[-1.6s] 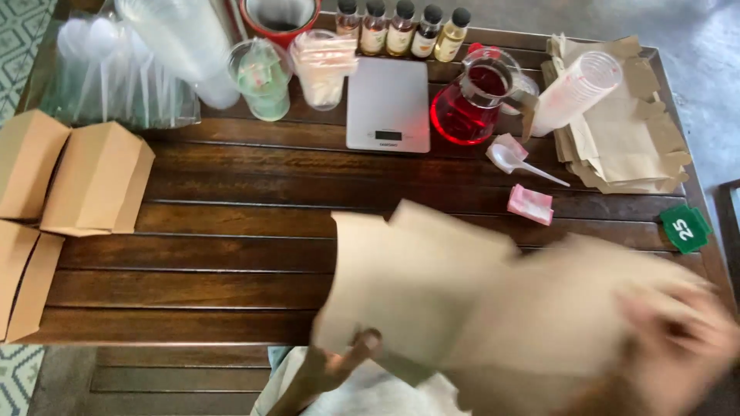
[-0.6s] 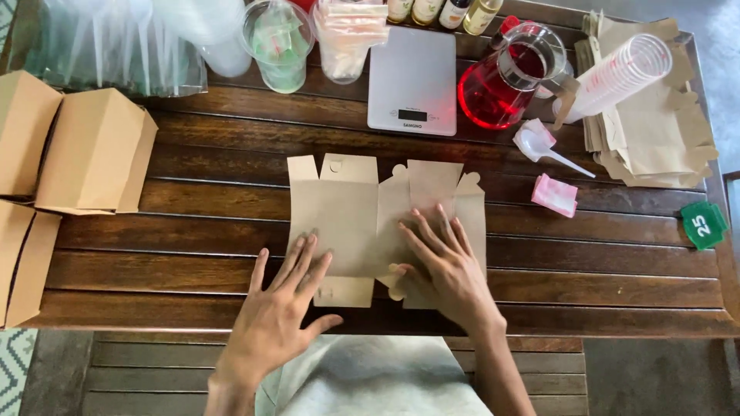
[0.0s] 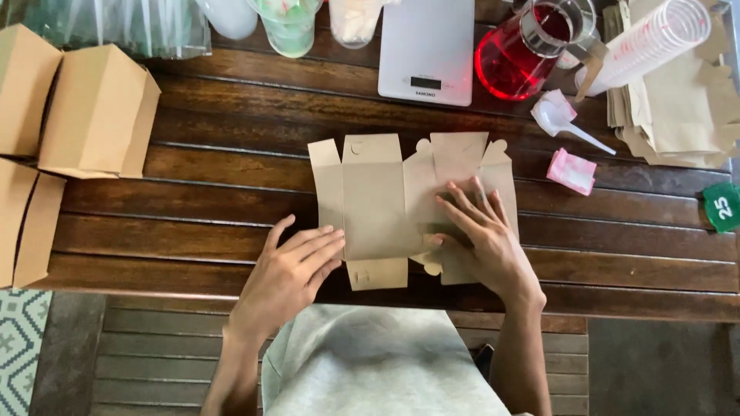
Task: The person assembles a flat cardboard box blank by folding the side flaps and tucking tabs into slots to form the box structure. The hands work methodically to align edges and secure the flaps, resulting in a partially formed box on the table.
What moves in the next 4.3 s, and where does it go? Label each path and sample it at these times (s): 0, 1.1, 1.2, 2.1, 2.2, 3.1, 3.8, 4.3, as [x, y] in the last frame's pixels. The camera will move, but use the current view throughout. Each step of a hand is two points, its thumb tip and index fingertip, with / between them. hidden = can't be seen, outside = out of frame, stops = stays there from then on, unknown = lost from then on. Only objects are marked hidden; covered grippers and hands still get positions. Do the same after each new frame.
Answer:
flat brown cardboard box blank: [413, 208] [372, 209] [373, 207] [406, 199] [404, 199] [272, 181] [276, 187] [273, 180]
left hand: [337, 262]/[348, 243] [332, 274]/[328, 262] [331, 271]/[329, 256] [356, 271]/[390, 209] [359, 279]/[389, 212] [361, 239]/[282, 193] [360, 245]/[318, 222] [358, 248]/[330, 210]
right hand: [434, 239]/[434, 199] [422, 227]/[399, 203] [420, 224]/[402, 200] [445, 250]/[452, 236] [423, 269]/[437, 242] [359, 274]/[362, 252] [362, 266]/[364, 250] [352, 260]/[361, 227]

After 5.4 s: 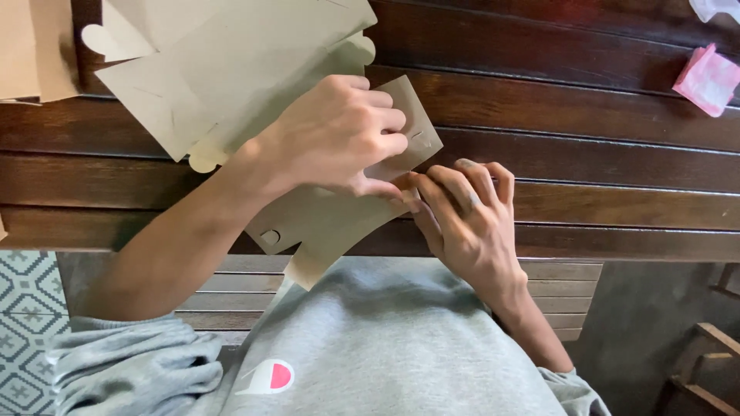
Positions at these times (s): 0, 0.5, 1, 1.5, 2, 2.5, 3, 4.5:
left hand: [404, 202]/[368, 153] [403, 200]/[365, 154] [404, 198]/[365, 154] [400, 202]/[368, 154] [403, 199]/[365, 155] [408, 197]/[364, 154] [410, 199]/[370, 159] [406, 205]/[372, 171]
right hand: [406, 193]/[413, 175] [404, 232]/[416, 188] [395, 222]/[408, 176] [405, 171]/[466, 119] [423, 162]/[455, 119] [421, 170]/[452, 117] [427, 185]/[453, 125] [413, 182]/[451, 129]

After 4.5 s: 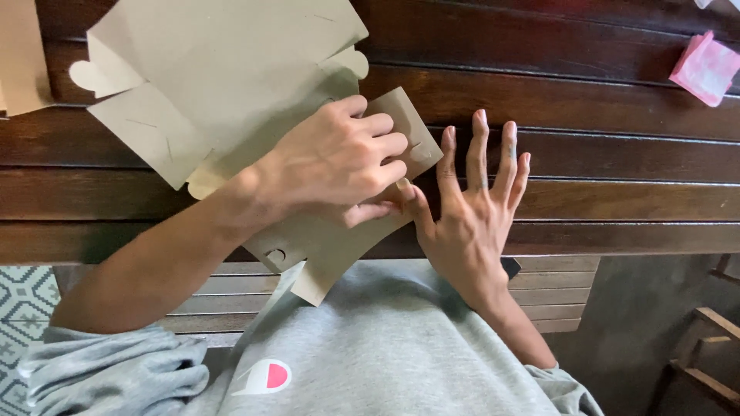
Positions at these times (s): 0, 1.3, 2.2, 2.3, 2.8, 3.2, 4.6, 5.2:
right hand: [408, 183]/[446, 128] [416, 201]/[413, 185] [419, 210]/[418, 193] [420, 207]/[420, 196] [419, 217]/[423, 210] [432, 206]/[437, 225] [416, 200]/[417, 187] [425, 191]/[425, 189]

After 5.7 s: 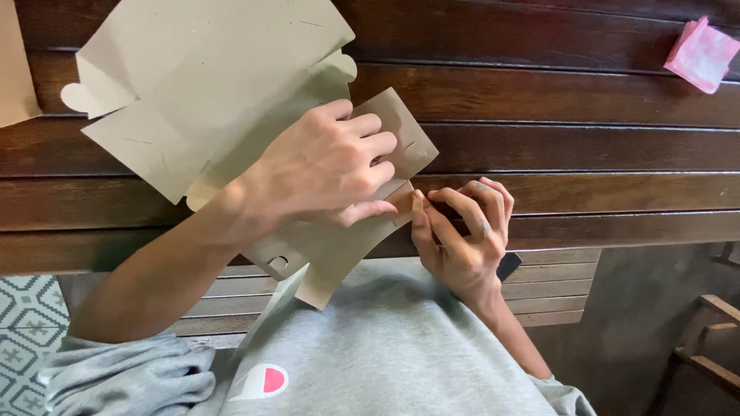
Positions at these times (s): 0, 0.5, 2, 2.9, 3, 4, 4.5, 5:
flat brown cardboard box blank: [275, 134] [275, 134] [278, 139] [310, 144] [318, 138] [356, 101] [348, 112] [357, 110]
left hand: [395, 211]/[346, 182] [395, 212]/[348, 180] [391, 210]/[462, 147] [418, 207]/[408, 186] [429, 202]/[420, 180] [461, 161]/[451, 154] [459, 166]/[456, 141] [463, 171]/[466, 133]
right hand: [417, 198]/[420, 208] [418, 216]/[418, 218] [408, 222]/[427, 190] [433, 228]/[443, 208] [459, 207]/[459, 196] [466, 98]/[436, 75] [450, 117]/[420, 73] [470, 104]/[440, 79]

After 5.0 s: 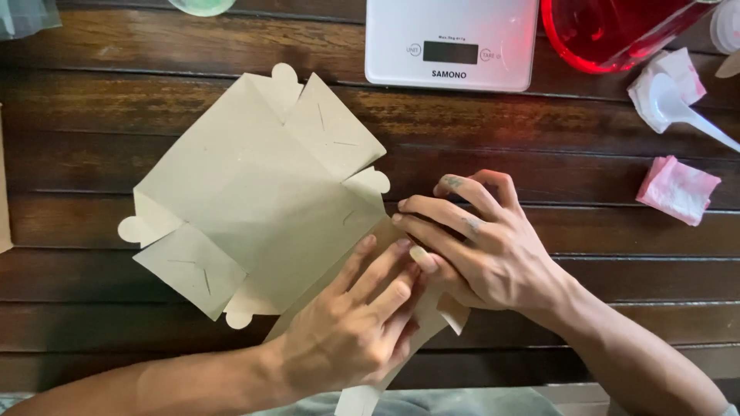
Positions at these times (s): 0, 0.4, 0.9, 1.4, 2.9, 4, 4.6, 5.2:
left hand: [423, 317]/[427, 276] [430, 317]/[427, 277] [420, 309]/[419, 275] [419, 307]/[414, 264] [421, 313]/[419, 262] [423, 312]/[420, 264] [425, 317]/[422, 269] [422, 317]/[412, 281]
right hand: [425, 253]/[399, 221] [420, 262]/[398, 227] [422, 295]/[399, 223] [422, 307]/[394, 221] [428, 327]/[442, 257] [444, 315]/[457, 265] [443, 315]/[456, 268] [441, 294]/[423, 245]

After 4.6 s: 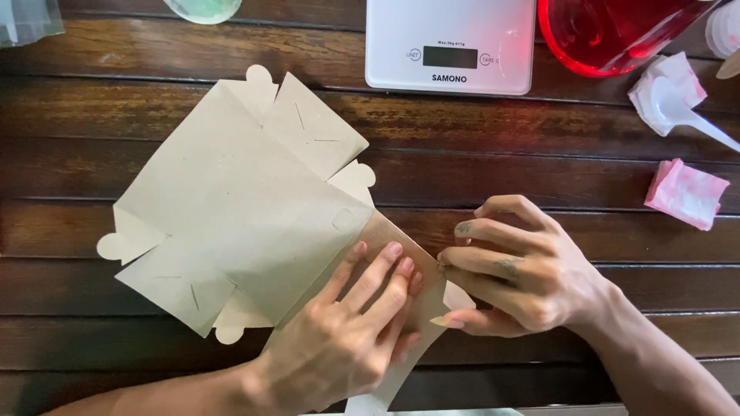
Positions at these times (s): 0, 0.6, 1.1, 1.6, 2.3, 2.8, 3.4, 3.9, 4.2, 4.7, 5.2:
left hand: [422, 328]/[418, 277] [419, 328]/[408, 290] [417, 324]/[408, 289] [415, 322]/[406, 300] [409, 319]/[411, 291] [417, 315]/[415, 286] [407, 310]/[415, 286] [409, 311]/[416, 287] [407, 308]/[415, 284] [408, 306]/[414, 286] [399, 308]/[408, 292]
right hand: [441, 324]/[453, 274] [437, 301]/[418, 251] [427, 317]/[399, 231] [391, 320]/[376, 213] [409, 320]/[391, 229] [409, 330]/[394, 230] [421, 374]/[441, 269] [428, 377]/[470, 295] [420, 374]/[469, 292] [416, 379]/[465, 293] [452, 387]/[402, 256]

